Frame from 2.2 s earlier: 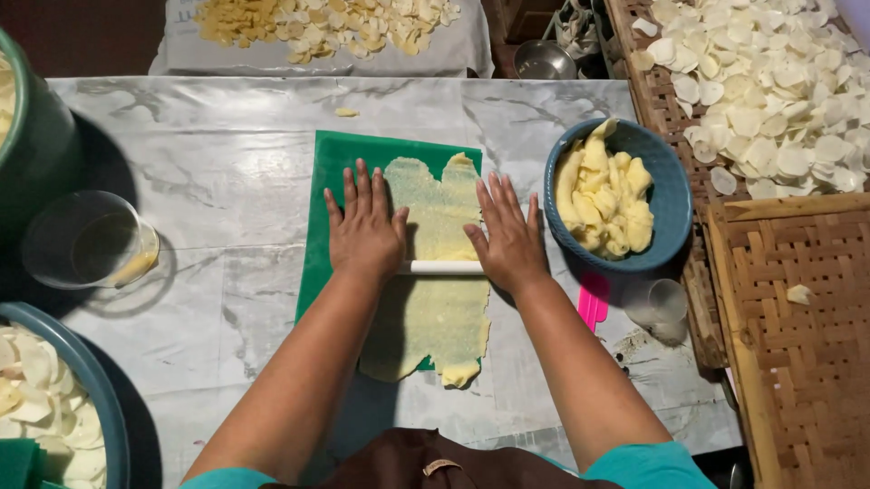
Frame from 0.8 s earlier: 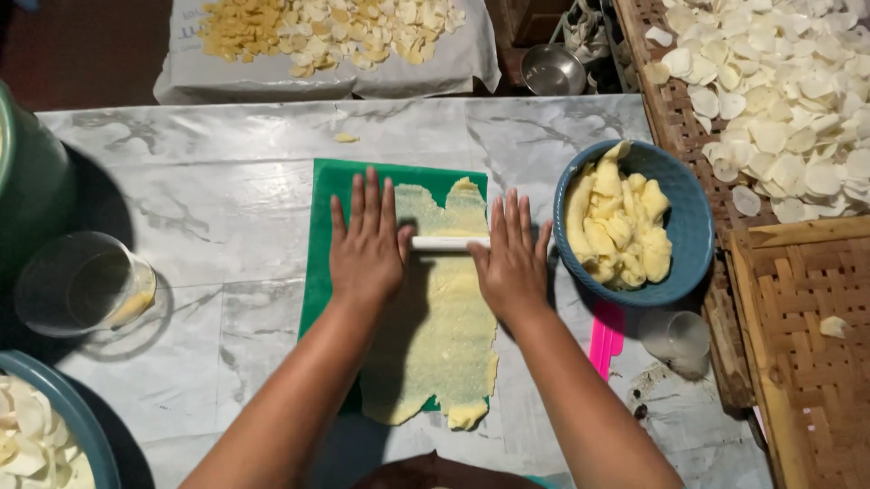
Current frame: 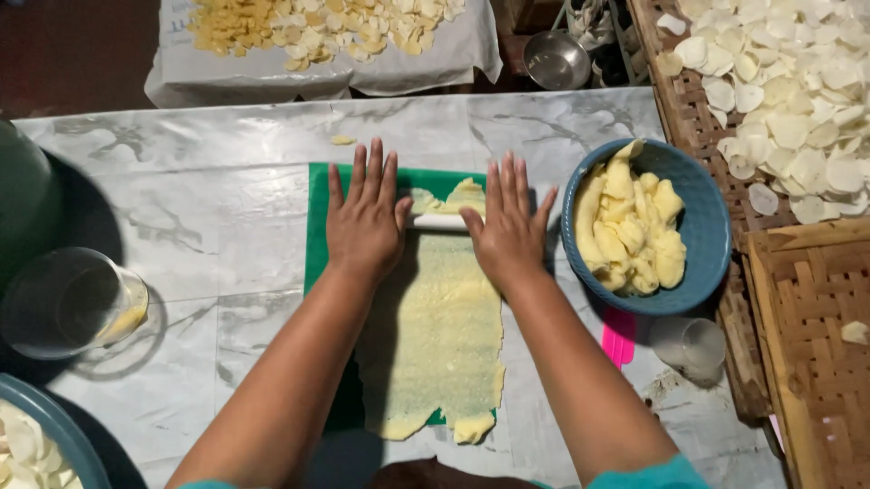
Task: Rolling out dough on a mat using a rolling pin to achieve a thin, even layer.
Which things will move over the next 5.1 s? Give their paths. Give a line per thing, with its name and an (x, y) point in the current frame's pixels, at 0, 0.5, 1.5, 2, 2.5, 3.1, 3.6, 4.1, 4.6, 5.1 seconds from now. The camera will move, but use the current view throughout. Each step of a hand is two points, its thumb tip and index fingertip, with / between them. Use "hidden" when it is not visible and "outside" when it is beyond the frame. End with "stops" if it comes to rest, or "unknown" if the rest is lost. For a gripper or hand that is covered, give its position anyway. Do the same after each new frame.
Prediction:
white rolling pin: (439, 221) (439, 200) (435, 190) (437, 187) (441, 209) (443, 251) (444, 276) (444, 314) (443, 343) (444, 352)
left hand: (411, 199)/(393, 155) (399, 153)/(378, 121) (400, 131)/(372, 90) (400, 124)/(369, 87) (410, 186)/(407, 155) (408, 207)/(394, 161) (404, 218)/(385, 171) (404, 293)/(385, 243) (398, 313)/(385, 262) (397, 299)/(378, 249)
right hand: (461, 209)/(492, 166) (463, 168)/(494, 132) (460, 144)/(493, 102) (470, 211)/(471, 188) (489, 222)/(479, 208) (480, 226)/(502, 189) (481, 217)/(503, 182) (479, 297)/(506, 259) (488, 324)/(501, 280) (492, 302)/(509, 261)

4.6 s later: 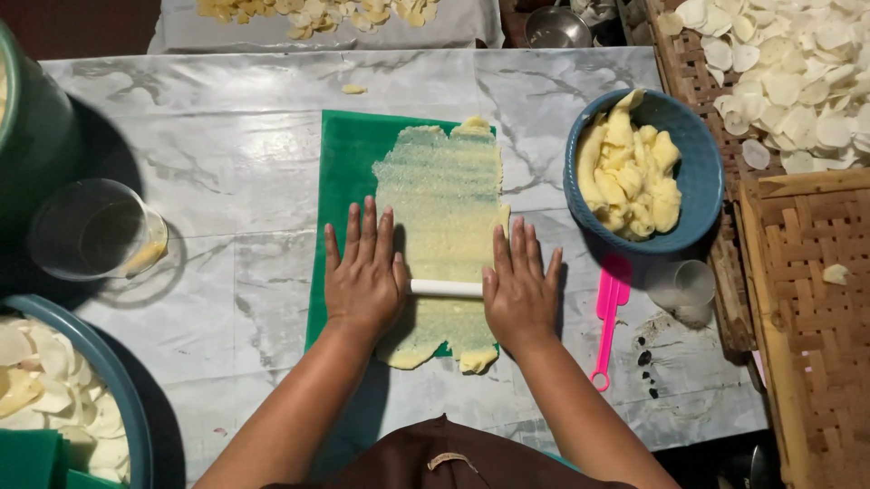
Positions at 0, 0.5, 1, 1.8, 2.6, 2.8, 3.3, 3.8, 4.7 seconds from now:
white rolling pin: (443, 288) (444, 297) (447, 309) (441, 370) (443, 235) (439, 230) (438, 205) (432, 182) (431, 152)
left hand: (400, 259)/(387, 211) (399, 247)/(380, 200) (413, 245)/(384, 202) (360, 386)/(383, 361) (408, 188)/(384, 144) (408, 187)/(385, 143) (410, 167)/(393, 133) (404, 168)/(385, 133) (406, 111)/(387, 64)
right hand: (485, 270)/(497, 228) (489, 250)/(504, 211) (491, 248)/(510, 208) (518, 379)/(499, 350) (475, 199)/(497, 158) (473, 211)/(495, 169) (465, 178)/(489, 139) (461, 169)/(496, 131) (464, 149)/(492, 112)

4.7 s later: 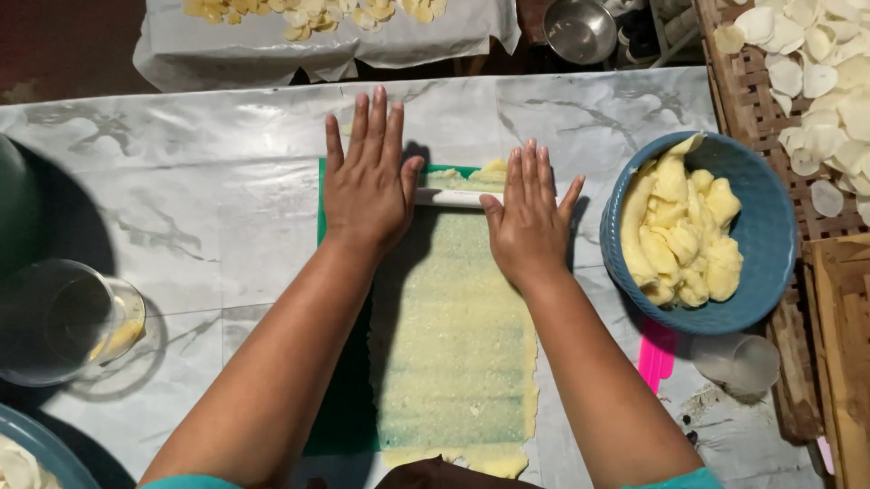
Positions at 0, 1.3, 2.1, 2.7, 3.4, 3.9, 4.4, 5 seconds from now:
white rolling pin: (447, 198) (456, 146) (281, 253) (278, 252) (326, 250) (339, 268) (378, 293) (395, 282)
long piece of yellow dough: hidden hidden (649, 227) (626, 217) (379, 273) (364, 265) (368, 287) (383, 268)
left hand: (419, 157)/(399, 103) (428, 149)/(414, 149) (275, 285)/(300, 292) (273, 287)/(296, 294) (358, 297)/(323, 288) (363, 314)/(325, 303) (359, 309)/(346, 261) (360, 256)/(345, 212)
right hand: (485, 195)/(517, 150) (718, 184)/(719, 182) (617, 216)/(623, 216) (651, 175)/(638, 180) (372, 285)/(390, 273) (395, 239)/(387, 221) (432, 293)/(408, 273) (425, 283)/(464, 239)

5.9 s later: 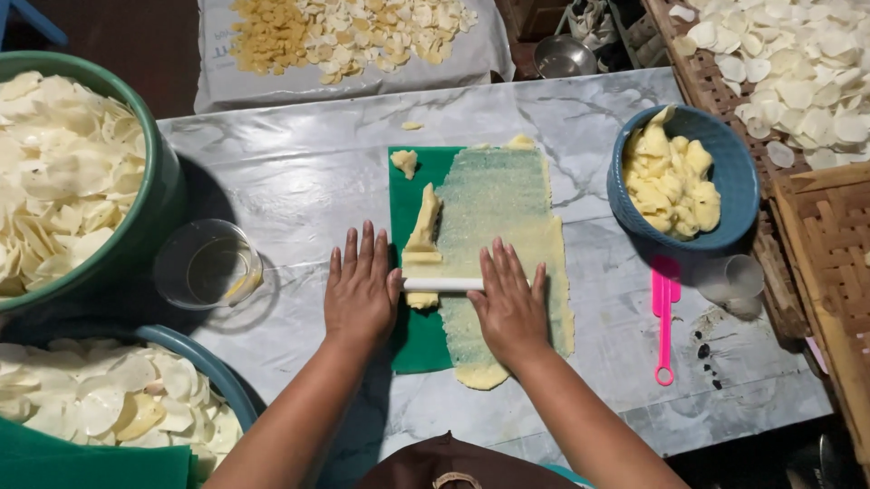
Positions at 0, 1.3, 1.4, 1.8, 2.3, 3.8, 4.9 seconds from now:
white rolling pin: (435, 284) (422, 282) (420, 291) (428, 287) (424, 287) (426, 237) (423, 246)
left hand: (400, 270)/(383, 234) (386, 256)/(366, 225) (386, 266)/(367, 233) (394, 245)/(376, 212) (389, 256)/(366, 222) (387, 217)/(372, 187) (386, 222)/(367, 195)
right hand: (467, 291)/(482, 252) (451, 291)/(448, 254) (467, 299)/(454, 277) (456, 275)/(475, 237) (448, 254)/(473, 222) (453, 247)/(466, 207) (465, 257)/(459, 239)

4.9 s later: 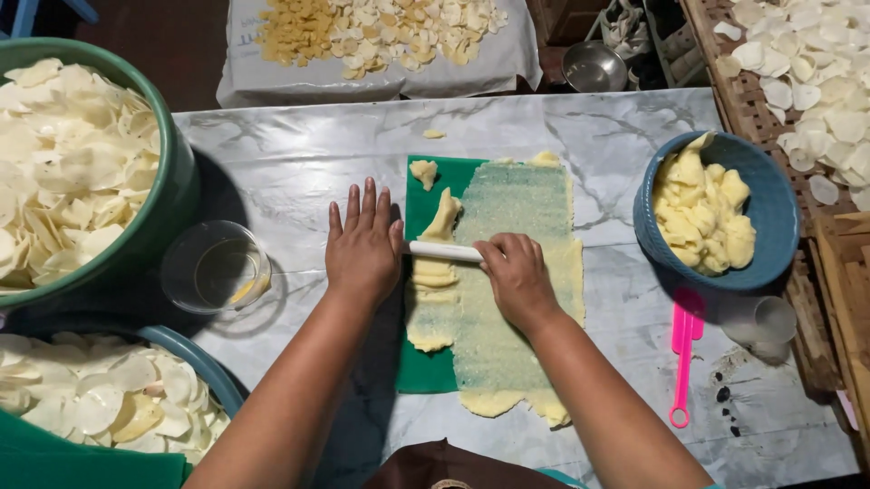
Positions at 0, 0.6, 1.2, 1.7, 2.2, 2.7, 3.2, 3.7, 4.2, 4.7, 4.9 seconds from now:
white rolling pin: (439, 250) (432, 263) (436, 263) (437, 272) (438, 283) (445, 296) (445, 307) (447, 369) (441, 308) (438, 385) (435, 359)
left hand: (403, 223)/(386, 193) (393, 241)/(377, 208) (400, 247)/(385, 214) (400, 248)/(384, 214) (403, 231)/(386, 199) (404, 260)/(387, 223) (409, 261)/(391, 225) (408, 376)/(398, 326) (407, 246)/(388, 210) (375, 393)/(386, 367) (363, 365)/(372, 341)
right hand: (481, 265)/(477, 246) (458, 265)/(473, 227) (463, 272)/(476, 231) (461, 286)/(477, 240) (470, 236)/(495, 204) (483, 257)/(508, 229) (482, 266)/(502, 234) (486, 390)/(504, 339) (473, 254)/(498, 217) (499, 396)/(487, 367) (513, 373)/(489, 345)

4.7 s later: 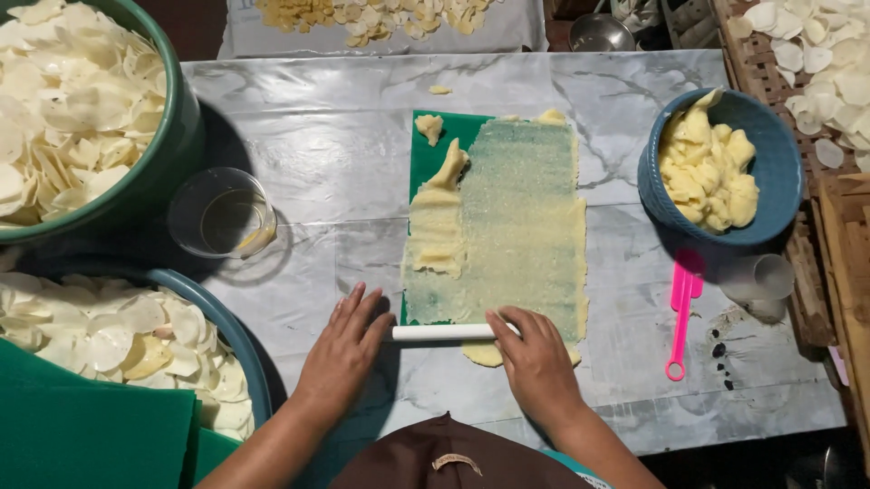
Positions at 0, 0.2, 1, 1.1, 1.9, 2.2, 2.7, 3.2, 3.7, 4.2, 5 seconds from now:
white rolling pin: (440, 331) (438, 306) (445, 230) (445, 240) (445, 266) (450, 277) (446, 324) (453, 258) (460, 206) (456, 180) (463, 213)
left hand: (380, 338)/(391, 314) (369, 310)/(379, 287) (417, 169)/(389, 134) (415, 189)/(395, 153) (409, 242)/(397, 204) (410, 233)/(393, 194) (379, 332)/(407, 288) (419, 250)/(400, 213) (418, 147)/(403, 114) (428, 138)/(411, 109) (427, 214)/(434, 204)
right hand: (499, 344)/(488, 315) (512, 323)/(491, 293) (476, 182)/(496, 158) (475, 205)/(496, 177) (482, 253)/(495, 217) (494, 240)/(515, 210) (488, 336)/(491, 292) (486, 253)/(512, 214) (507, 158)/(518, 136) (481, 139)/(503, 114) (470, 145)/(469, 141)

